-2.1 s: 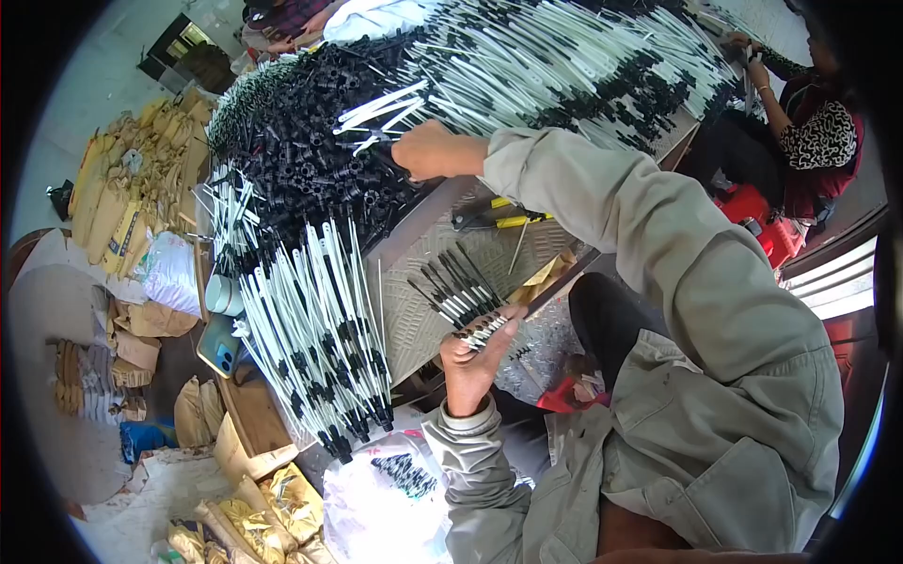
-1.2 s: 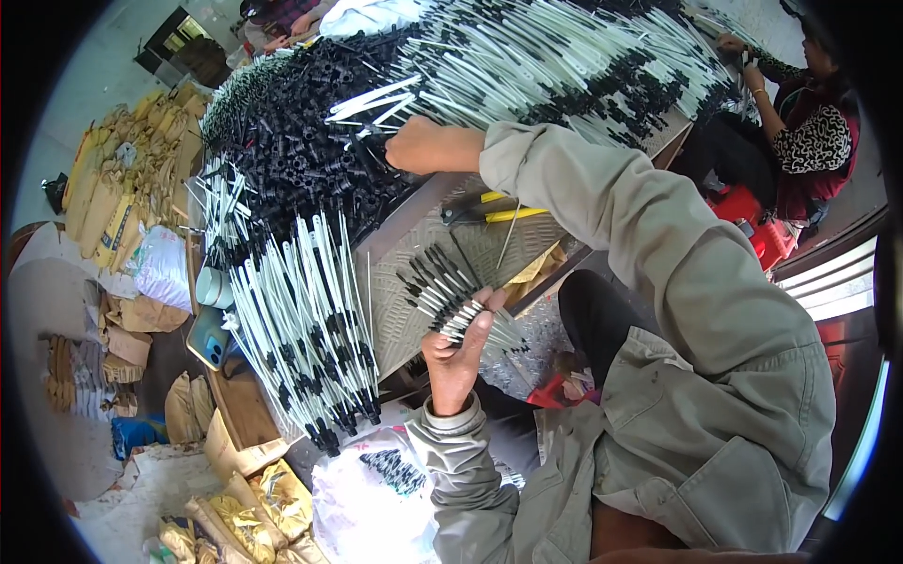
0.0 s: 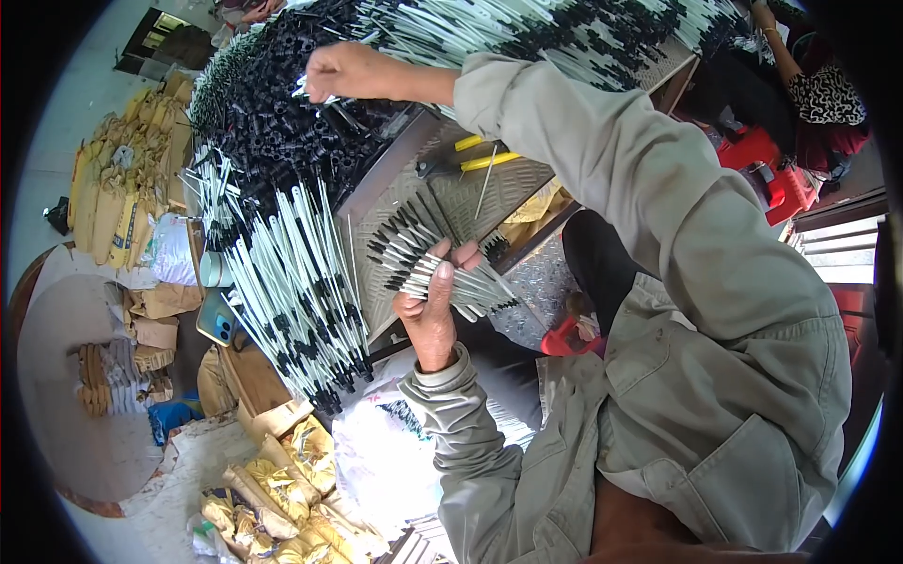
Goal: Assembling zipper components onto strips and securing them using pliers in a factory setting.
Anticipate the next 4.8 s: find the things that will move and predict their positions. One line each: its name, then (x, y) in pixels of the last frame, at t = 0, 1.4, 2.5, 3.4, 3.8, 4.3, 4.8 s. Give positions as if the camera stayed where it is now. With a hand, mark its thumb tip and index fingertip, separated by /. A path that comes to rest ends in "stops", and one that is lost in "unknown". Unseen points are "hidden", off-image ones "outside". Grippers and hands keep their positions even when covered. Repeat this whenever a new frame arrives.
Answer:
bundle of white ribs with black tips: (430, 265) (424, 267) (420, 272) (406, 273) (409, 272) (418, 269) (417, 270)
thin metal wire: (316, 99) (330, 110) (438, 248) (432, 245) hidden hidden hidden
left hand: (444, 267)/(445, 245) (442, 267)/(442, 244) (430, 269)/(424, 246) (424, 271)/(421, 264) (430, 270)/(426, 266) (444, 275)/(430, 253) (441, 280)/(417, 263)
right hand: (307, 88)/(310, 88) (323, 84)/(326, 81) (476, 191)/(464, 198) (453, 258)/(446, 243) (461, 261)/(443, 251) (465, 242)/(435, 231) (466, 241)/(430, 249)

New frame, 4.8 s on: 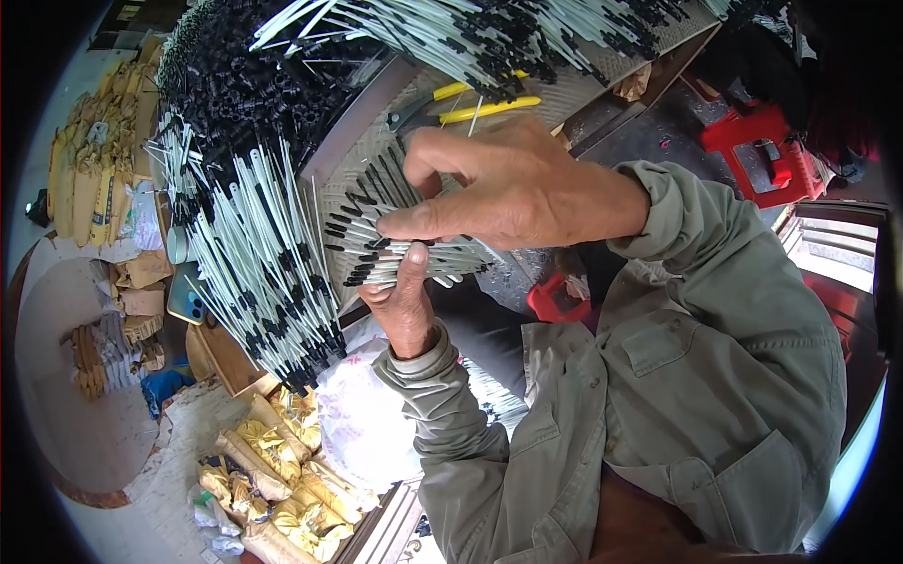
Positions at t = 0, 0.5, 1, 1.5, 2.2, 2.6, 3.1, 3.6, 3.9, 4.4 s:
bundle of white ribs with black tips: (388, 243) (388, 244) (385, 250) (388, 251) (367, 253) (362, 248) (388, 265) (386, 274) (384, 273) (406, 234)
left hand: (418, 250)/(390, 229) (416, 251)/(387, 226) (414, 254)/(393, 230) (405, 258)/(390, 236) (394, 266)/(390, 244) (396, 272)/(393, 250) (362, 290)/(385, 233) (354, 298)/(380, 231) (395, 270)/(394, 238) (456, 247)/(450, 223)
right hand: (448, 211)/(400, 226) (443, 209)/(397, 220) (436, 222)/(401, 219) (423, 225)/(400, 228) (421, 233)/(400, 226) (412, 238)/(399, 229) (411, 242)/(384, 239) (416, 242)/(392, 246) (371, 233)/(349, 230) (342, 97)/(338, 95)

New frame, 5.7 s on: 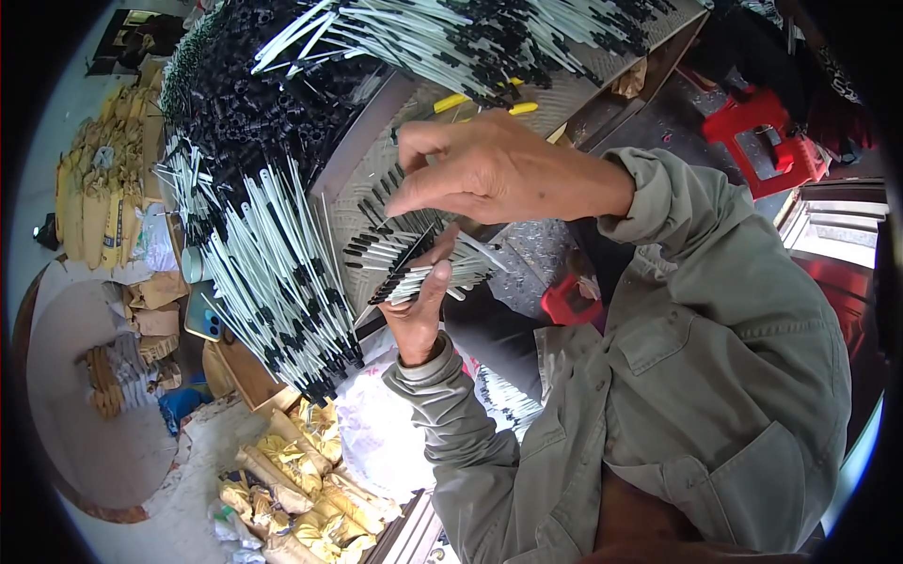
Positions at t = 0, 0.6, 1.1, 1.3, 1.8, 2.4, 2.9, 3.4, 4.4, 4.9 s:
thin metal wire: (402, 268) (402, 275) (396, 287) (397, 282) (399, 287) (407, 282) (408, 287) (407, 301) (423, 273) (406, 290)
thin metal wire: (387, 220) (381, 225) (376, 228) (372, 232) (365, 239) (363, 240) (365, 242) (364, 254) (376, 252) (364, 262)
left hand: (448, 263)/(441, 243) (448, 267)/(443, 250) (450, 266)/(444, 247) (452, 264)/(448, 242) (453, 266)/(447, 242) (458, 264)/(449, 240) (456, 267)/(448, 246) (458, 272)/(452, 253) (455, 267)/(450, 247) (444, 276)/(372, 256)
right hand: (424, 210)/(408, 204) (409, 212)/(394, 208) (404, 212)/(386, 211) (399, 226)/(379, 223) (393, 235)/(375, 234) (385, 234)/(366, 231) (388, 225)/(388, 220) (387, 245)/(388, 236) (386, 245)/(383, 233) (392, 257)/(386, 246)

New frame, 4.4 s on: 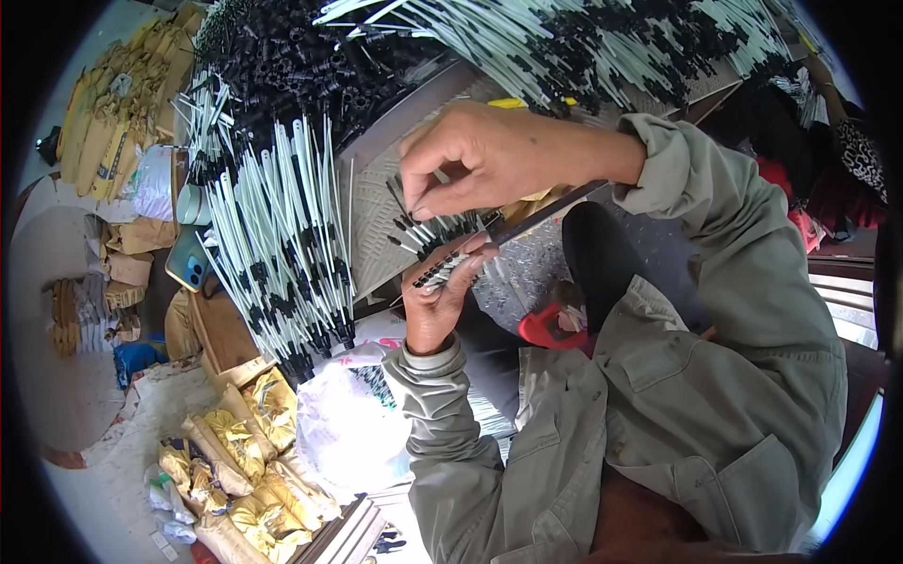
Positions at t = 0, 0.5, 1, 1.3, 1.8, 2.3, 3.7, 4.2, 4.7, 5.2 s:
bundle of white ribs with black tips: (443, 240) (428, 261) (428, 259) (426, 261) (430, 266) (435, 268) (421, 281) (426, 288) stops
thin metal wire: (442, 264) (418, 279) (415, 272) (415, 276) (417, 282) (423, 283) (431, 303) (429, 307) (426, 315) (426, 318)
thin metal wire: (416, 224) (403, 231) (398, 219) (396, 223) (404, 224) (406, 227) (390, 260) stops
left hand: (475, 263)/(474, 243) (459, 272)/(390, 237) (465, 267)/(395, 232) (460, 270)/(395, 237) (464, 270)/(402, 235) (471, 268)/(410, 233) (472, 286)/(461, 266) (477, 285)/(460, 276) stops
right hand: (430, 219)/(427, 208) (434, 232)/(428, 221) (425, 217)/(423, 213) (417, 221)/(424, 215) (426, 236)/(443, 221) (448, 239)/(456, 219) (416, 264)/(411, 245) (408, 263)/(425, 238) (405, 276)/(392, 254) (400, 272)/(395, 251)

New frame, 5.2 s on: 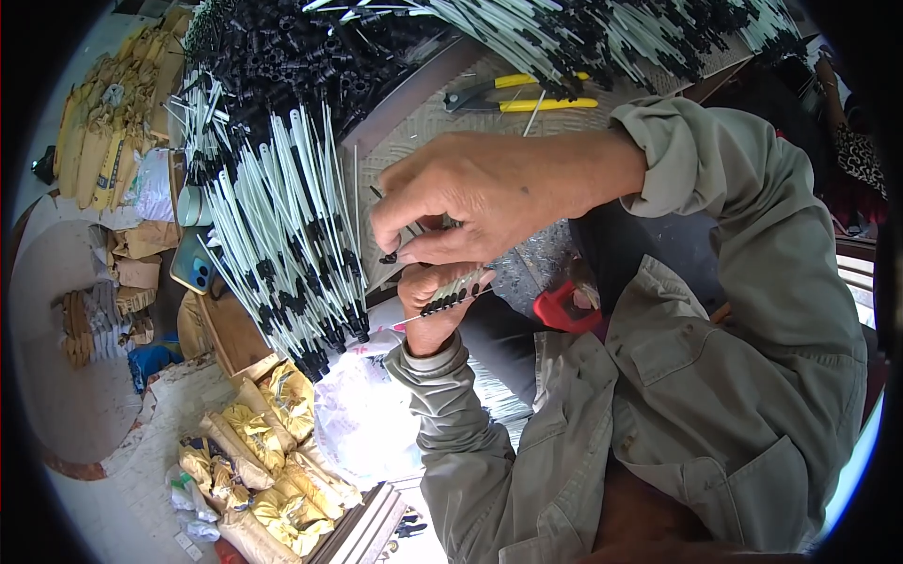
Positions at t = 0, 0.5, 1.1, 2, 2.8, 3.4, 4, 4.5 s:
bundle of white ribs with black tips: (443, 276) (437, 269) (437, 276) (438, 261) (448, 282) (447, 287) (467, 288) (460, 224)
thin metal wire: (442, 306) (442, 300) (438, 306) (440, 311) (452, 316) (442, 315) (469, 296) (469, 276)
thin metal wire: (406, 249) (407, 247) (411, 246) (417, 243) (418, 247) hidden hidden (439, 225)
left hand: (490, 274)/(477, 266) (490, 272)/(475, 265) (485, 274)/(466, 266) (480, 272)/(480, 261) (486, 284)/(475, 276) (470, 291)/(467, 267) (499, 279)/(484, 263) (507, 260)/(505, 235)
right hand: (413, 263)/(407, 240) (425, 254)/(425, 230) (418, 239)/(421, 229) (426, 264)/(406, 244) (413, 266)/(402, 250) (417, 275)/(416, 249) (420, 263)/(445, 240) (499, 199)/(450, 172)

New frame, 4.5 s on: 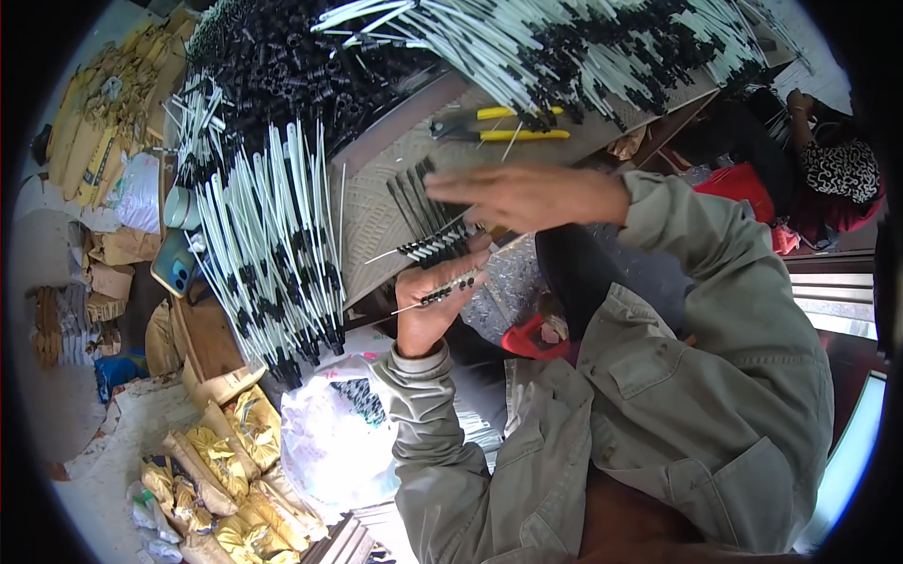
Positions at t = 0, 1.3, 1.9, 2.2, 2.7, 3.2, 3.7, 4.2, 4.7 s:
bundle of white ribs with black tips: (437, 243) (453, 257) stops
thin metal wire: (444, 292) (464, 295) (476, 305) (485, 292) (489, 294) (487, 298) (478, 304) (484, 313) (485, 311)
thin metal wire: (418, 243) (429, 281) (445, 282) (449, 278) (455, 279) (451, 281) (447, 283) (447, 294) (446, 293)
left hand: (481, 278)/(480, 253) (470, 294)/(438, 208) (473, 284)/(446, 206) (465, 282)/(447, 205) (458, 288)/(446, 207) (464, 287)/(447, 205) (457, 277)/(446, 207) (473, 288)/(446, 205) (473, 286)/(445, 205)
right hand: (475, 221)/(432, 192) (404, 198)/(379, 172) (409, 66)/(404, 64) (410, 69)/(408, 66) (413, 66)/(415, 67) (495, 124)/(495, 114) (428, 167)/(437, 156) (465, 166)/(451, 159) (453, 161)/(443, 159)

